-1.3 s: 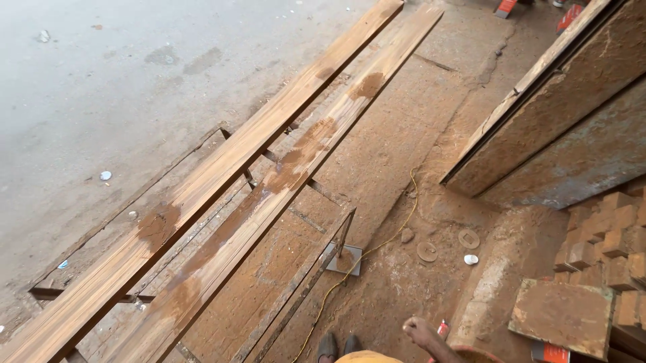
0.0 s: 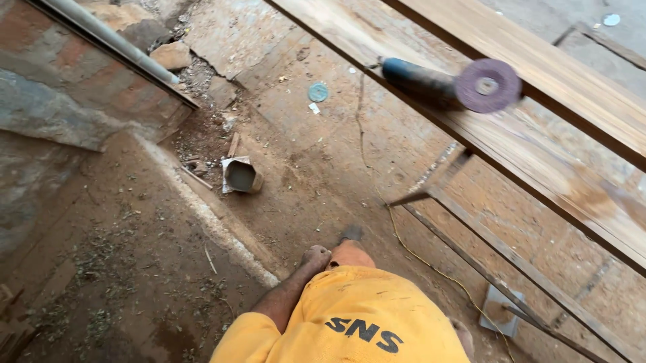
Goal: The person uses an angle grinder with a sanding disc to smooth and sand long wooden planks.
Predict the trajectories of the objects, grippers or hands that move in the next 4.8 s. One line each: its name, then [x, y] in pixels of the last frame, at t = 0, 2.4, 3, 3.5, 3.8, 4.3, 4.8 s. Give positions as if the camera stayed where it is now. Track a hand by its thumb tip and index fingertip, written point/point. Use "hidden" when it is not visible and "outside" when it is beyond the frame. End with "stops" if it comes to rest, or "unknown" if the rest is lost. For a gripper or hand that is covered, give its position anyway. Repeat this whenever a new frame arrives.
angle grinder with green sanding disc: [451, 87] [388, 93] [341, 6] [352, 25] [359, 41] [354, 50] [356, 64]
right hand: [451, 320]/[449, 320] [360, 68]/[376, 82] [303, 1]/[336, 12] outside [354, 18]/[360, 23] [345, 14]/[358, 23] [343, 34]/[358, 63]

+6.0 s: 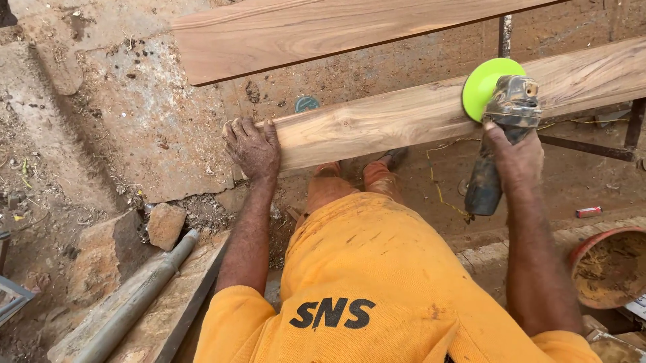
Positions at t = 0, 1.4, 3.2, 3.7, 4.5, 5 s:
angle grinder with green sanding disc: [503, 131] [521, 136] [519, 189] [518, 173] outside outside
left hand: [267, 122]/[247, 120] [266, 122]/[246, 121] [232, 166]/[195, 176] [296, 198]/[293, 198] [409, 179]/[400, 181] [561, 177]/[549, 165]
right hand: [483, 130]/[506, 126] [508, 132]/[527, 128] [509, 197]/[522, 189] [506, 176]/[522, 176] outside outside

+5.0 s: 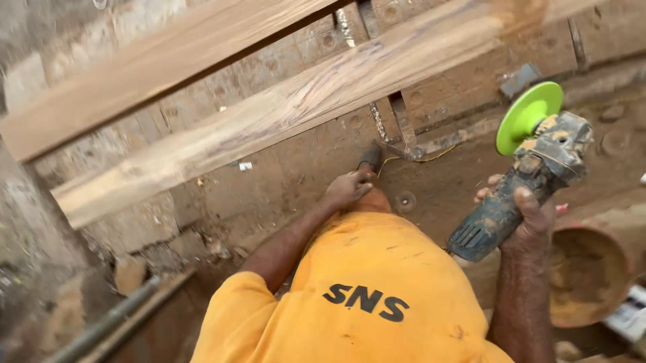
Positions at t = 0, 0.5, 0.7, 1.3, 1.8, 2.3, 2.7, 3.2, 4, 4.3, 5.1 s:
angle grinder with green sanding disc: [525, 179] [514, 80] [515, 82] [430, 116] [279, 172] [396, 127] [513, 80] [291, 168] [506, 88] [592, 51] [425, 117]
left hand: [371, 186]/[369, 176] [534, 160]/[486, 119] [553, 159]/[507, 117] [461, 137]/[452, 127] [299, 185]/[313, 168] [422, 142]/[426, 133] [546, 101]/[534, 109] [307, 180]/[319, 160] [537, 111]/[535, 110] [620, 80]/[603, 80] [455, 136]/[453, 124]
right hand: [523, 192]/[514, 171] [509, 101]/[496, 90] [523, 100]/[495, 86] [433, 111]/[420, 117] [271, 182]/[282, 174] [398, 134]/[396, 133] [517, 74]/[499, 81] [285, 179]/[291, 169] [510, 100]/[499, 102] [599, 61]/[576, 59] [430, 130]/[423, 114]

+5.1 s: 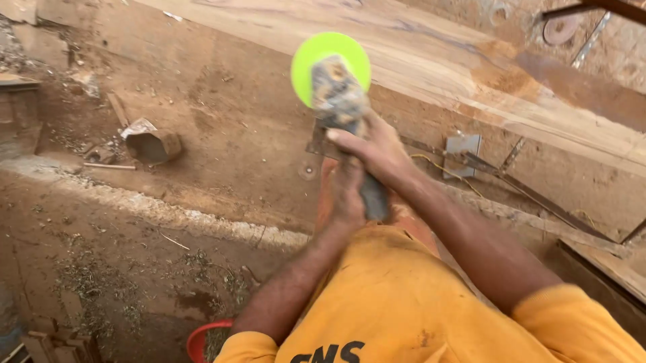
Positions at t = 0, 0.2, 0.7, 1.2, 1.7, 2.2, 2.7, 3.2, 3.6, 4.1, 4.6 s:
angle grinder with green sanding disc: [344, 118] [424, 151] [577, 209] [419, 136] [433, 107] [629, 172] [350, 109] [549, 130] outside [366, 117] [540, 159]
left hand: [351, 159]/[366, 145] [428, 198]/[431, 183] [569, 246]/[558, 238] [424, 173]/[422, 150] [430, 149]/[436, 143] [619, 212]/[577, 206] [353, 146]/[362, 130] [540, 171]/[527, 169] [631, 220]/[597, 208] [372, 153]/[388, 144] [528, 199]/[523, 198]
right hand: [332, 136]/[349, 113] [414, 174]/[420, 154] [575, 221]/[556, 207] [410, 151]/[414, 127] [428, 122]/[442, 90] [640, 182]/[608, 169] [336, 122]/[353, 100] [549, 139]/[535, 128] outside/[631, 174] [362, 131]/[378, 111] [534, 169]/[522, 162]

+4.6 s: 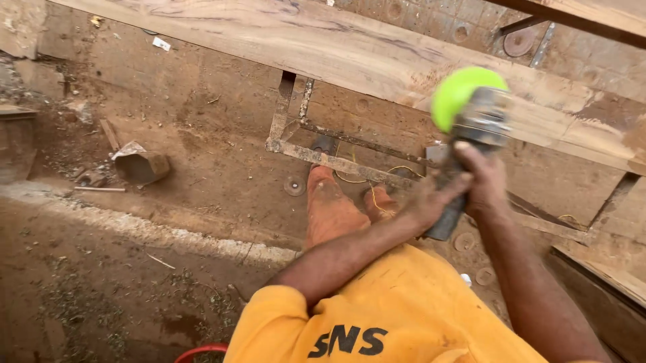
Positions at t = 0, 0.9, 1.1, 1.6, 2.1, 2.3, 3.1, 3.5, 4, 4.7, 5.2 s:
angle grinder with green sanding disc: [471, 141] [353, 139] [340, 141] [485, 172] [342, 136] [497, 167] [394, 141] [501, 167] [640, 218] [472, 136] [562, 148]
left hand: [465, 180]/[467, 182] [361, 180]/[378, 180] [343, 175]/[358, 166] [474, 206]/[471, 204] [343, 173]/[381, 170] [487, 207]/[482, 203] [407, 177]/[427, 175] [510, 213]/[506, 212] [634, 245]/[610, 246] [482, 174]/[483, 167] [569, 188]/[552, 190]
right hand: [462, 147]/[458, 146] [341, 158]/[355, 136] [326, 156]/[347, 138] [481, 172]/[474, 165] [331, 150]/[351, 138] [491, 177]/[484, 172] [388, 156]/[398, 137] [495, 186]/[495, 171] [643, 221]/[618, 210] [473, 155]/[463, 139] [565, 160]/[549, 152]

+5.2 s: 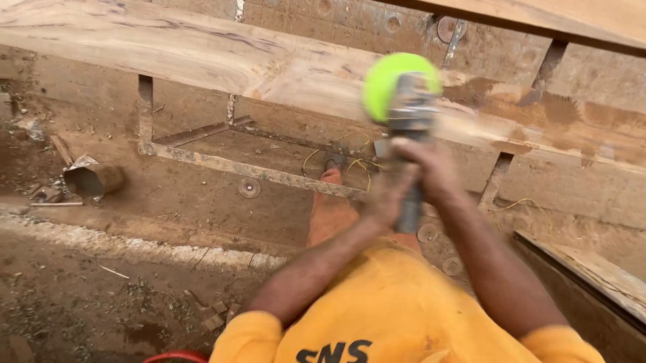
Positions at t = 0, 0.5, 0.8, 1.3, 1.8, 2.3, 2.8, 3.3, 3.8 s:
angle grinder with green sanding disc: [408, 131] [492, 142] [406, 132] [405, 132] [394, 126] [407, 138] [419, 140] [422, 127] [436, 131]
left hand: [413, 172]/[414, 175] [485, 177]/[475, 177] [404, 168]/[416, 172] [420, 170]/[423, 171] [401, 164]/[414, 172] [408, 176]/[419, 180] [418, 178]/[425, 181] [423, 166]/[430, 176] [437, 174]/[431, 176]
right hand: [397, 143]/[405, 136] [484, 146]/[473, 140] [399, 149]/[411, 132] [405, 152]/[407, 145] [391, 146]/[399, 136] [403, 156]/[409, 142] [409, 155]/[415, 147] [410, 141]/[410, 136] [426, 146]/[421, 139]

